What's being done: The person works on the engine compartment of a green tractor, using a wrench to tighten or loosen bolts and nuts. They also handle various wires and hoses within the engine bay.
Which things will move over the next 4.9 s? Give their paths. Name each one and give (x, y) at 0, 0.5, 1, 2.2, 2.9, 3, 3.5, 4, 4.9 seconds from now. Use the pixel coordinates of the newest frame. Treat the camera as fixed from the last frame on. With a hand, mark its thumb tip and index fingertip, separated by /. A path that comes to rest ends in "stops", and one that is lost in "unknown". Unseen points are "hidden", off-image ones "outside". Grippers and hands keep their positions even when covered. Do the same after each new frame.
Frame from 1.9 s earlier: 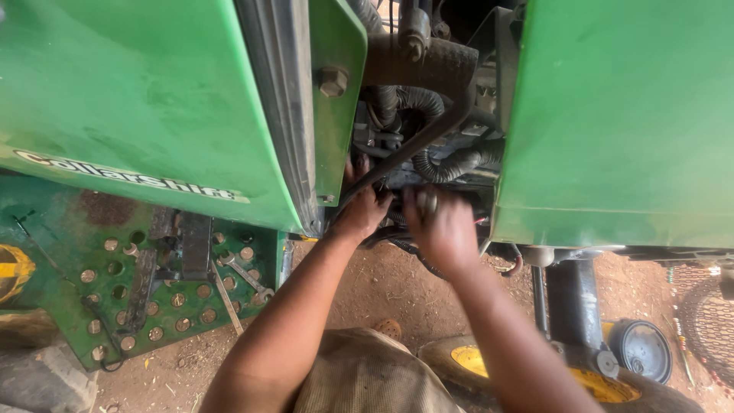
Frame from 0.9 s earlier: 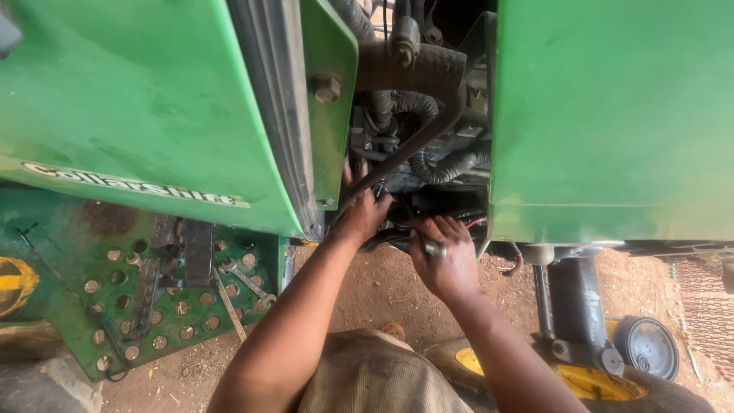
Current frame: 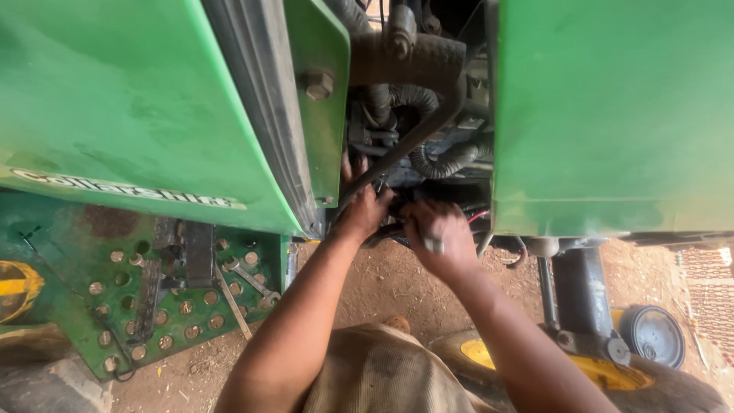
long ring spanner: (422, 229) (405, 235) (418, 235) (420, 234) (432, 220) (424, 228) (425, 187) (421, 233) (459, 326)
left hand: (393, 190)/(361, 151) (393, 191)/(359, 150) (395, 190)/(364, 155) (392, 193)/(360, 155) (393, 187)/(364, 144) (393, 192)/(361, 152) (390, 193)/(359, 152) (392, 188)/(362, 150) (408, 213)/(382, 173)
right hand: (411, 218)/(409, 216) (396, 226)/(399, 221) (409, 227)/(409, 222) (412, 225)/(407, 220) (419, 211)/(416, 212) (413, 215)/(410, 213) (407, 185)/(408, 194) (413, 220)/(409, 221) (462, 311)/(452, 301)

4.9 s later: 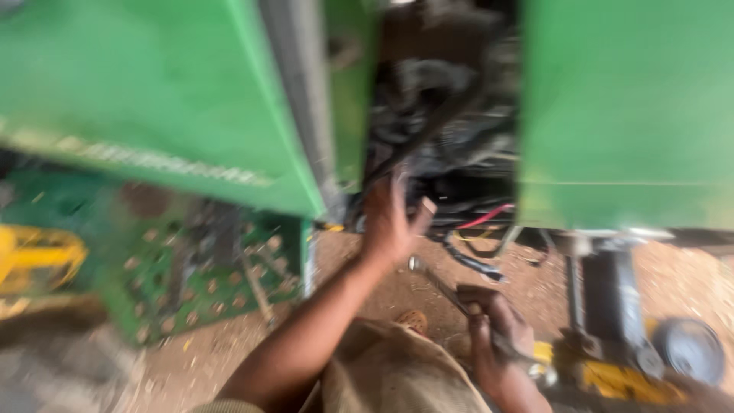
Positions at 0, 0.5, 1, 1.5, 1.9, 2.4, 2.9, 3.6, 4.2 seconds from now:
long ring spanner: (476, 320) (341, 304) (268, 296) (200, 289) stops
short open-ended wrench: (274, 266) (274, 266) (274, 266) (288, 277) (301, 287) (419, 287) (446, 283) (468, 218) (449, 193)
left hand: (429, 204)/(404, 162) (322, 328)/(325, 325) (205, 296)/(191, 290) (215, 305)/(198, 295) (267, 318)/(261, 306) (377, 274)/(384, 256) (398, 282)/(401, 269) (366, 260)/(359, 237) (352, 272)/(344, 252)
right hand: (480, 306)/(470, 296) (375, 311)/(376, 292) (357, 304)/(363, 292) (291, 276)/(293, 265) (309, 291)/(315, 285) (448, 307)/(439, 305) (473, 295)/(465, 277) (471, 233)/(471, 220) (454, 196)/(445, 185)

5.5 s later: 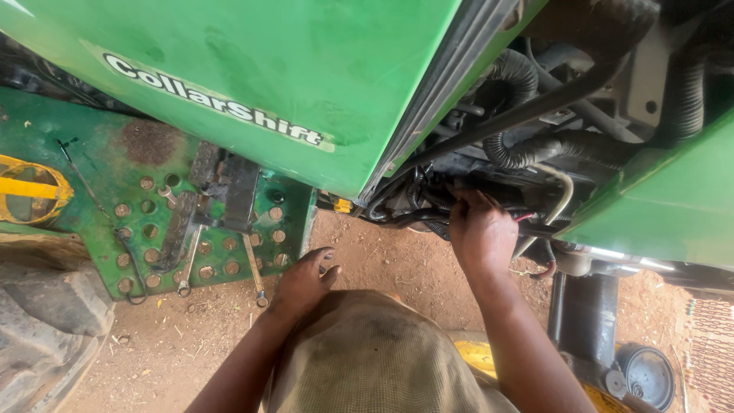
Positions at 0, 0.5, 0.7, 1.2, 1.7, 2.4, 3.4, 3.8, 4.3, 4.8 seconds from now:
short open-ended wrench: (456, 195) hidden hidden hidden (467, 180) (478, 192) (470, 190) (465, 189) (466, 186) (463, 195)
left hand: (338, 269)/(330, 250) (338, 268)/(331, 249) (341, 269)/(333, 249) (338, 279)/(331, 259) (329, 284)/(324, 266) (325, 287)/(321, 269) (321, 290)/(315, 274) (319, 289)/(313, 273) (315, 288)/(309, 271) (312, 287)/(305, 272)
right hand: (464, 200)/(457, 191) (456, 202)/(451, 197) (454, 199)/(447, 191) (451, 194)/(446, 191) (460, 178)/(466, 172) (493, 202)/(485, 191) (482, 194)/(479, 189) (480, 195)/(476, 187) (478, 190)/(471, 187) (464, 197)/(466, 200)

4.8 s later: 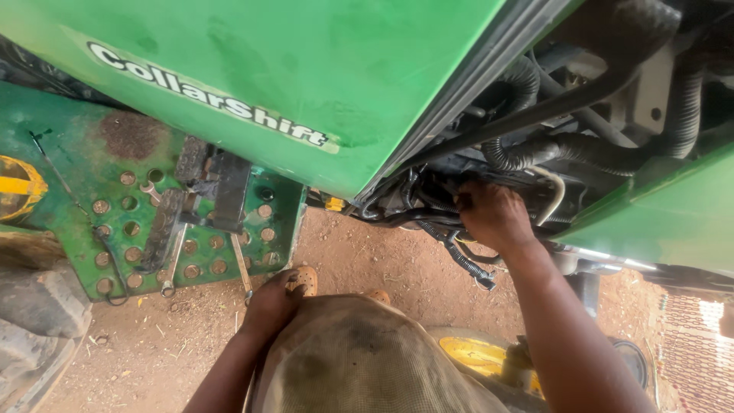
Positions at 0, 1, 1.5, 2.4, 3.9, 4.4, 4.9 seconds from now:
left hand: (303, 287)/(295, 271) (299, 286)/(291, 272) (296, 289)/(288, 274) (362, 261)/(358, 243) (358, 281)/(353, 266) (346, 282)/(341, 267) (341, 279)/(335, 265)
right hand: (458, 197)/(459, 200) (447, 201)/(453, 200) (447, 202)/(454, 204) (444, 201)/(449, 197) (458, 199)/(445, 186) (455, 196)/(442, 184) (454, 198)/(439, 181)

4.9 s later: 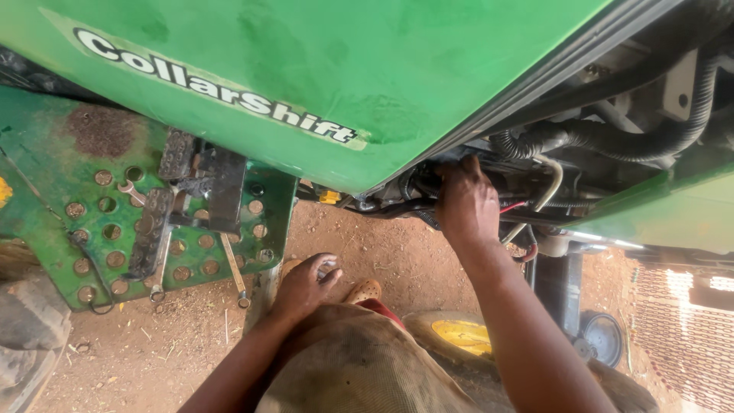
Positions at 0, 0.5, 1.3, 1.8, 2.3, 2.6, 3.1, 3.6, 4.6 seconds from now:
short open-ended wrench: hidden hidden hidden (465, 193) (464, 184) (460, 180) (456, 169) (455, 170) (451, 176)
left hand: (339, 272)/(332, 259) (332, 272)/(325, 257) (340, 286)/(333, 272) (401, 231)/(396, 221) (422, 220)/(418, 211) (425, 202)/(431, 203) stops
right hand: (453, 187)/(438, 170) (446, 175)/(445, 169) (458, 187)/(452, 179) (477, 192)/(457, 186) (468, 191)/(455, 175) (468, 189)/(455, 176) (468, 172)/(464, 170) (466, 177)/(462, 173) (453, 180)/(450, 174)

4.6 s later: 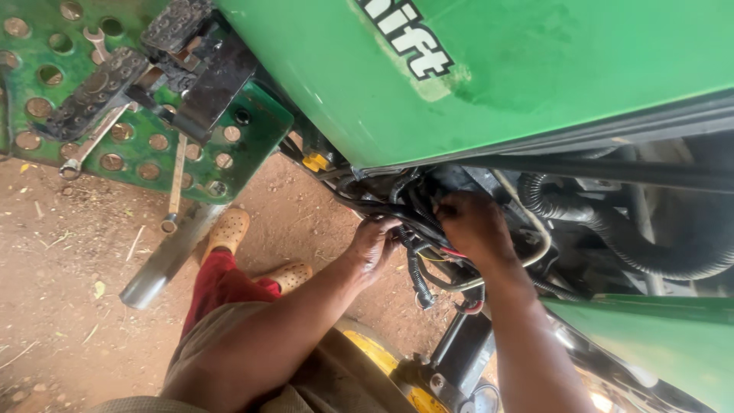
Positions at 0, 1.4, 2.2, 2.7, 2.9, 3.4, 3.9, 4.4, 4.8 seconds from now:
long ring spanner: (101, 131) (101, 131) (101, 131) (106, 128) (108, 126) (112, 124) (271, 298) (477, 286) (470, 258)
short open-ended wrench: (439, 204) (451, 217) (402, 301) (144, 142) (140, 131) (133, 147) stops
left hand: (406, 215)/(406, 216) (419, 236)/(400, 220) (380, 305)/(395, 274) (125, 162)/(118, 156) (131, 142)/(116, 144) (93, 144)/(79, 110) (223, 301)/(234, 287) (282, 250)/(284, 212) (276, 260)/(282, 226)
right hand: (439, 209)/(439, 201) (452, 224)/(455, 210) (414, 310)/(419, 295) (287, 265)/(292, 246) (289, 265)/(297, 248) (290, 277)/(300, 261) (329, 296)/(319, 281) (508, 324)/(499, 307) (493, 271)/(490, 265)

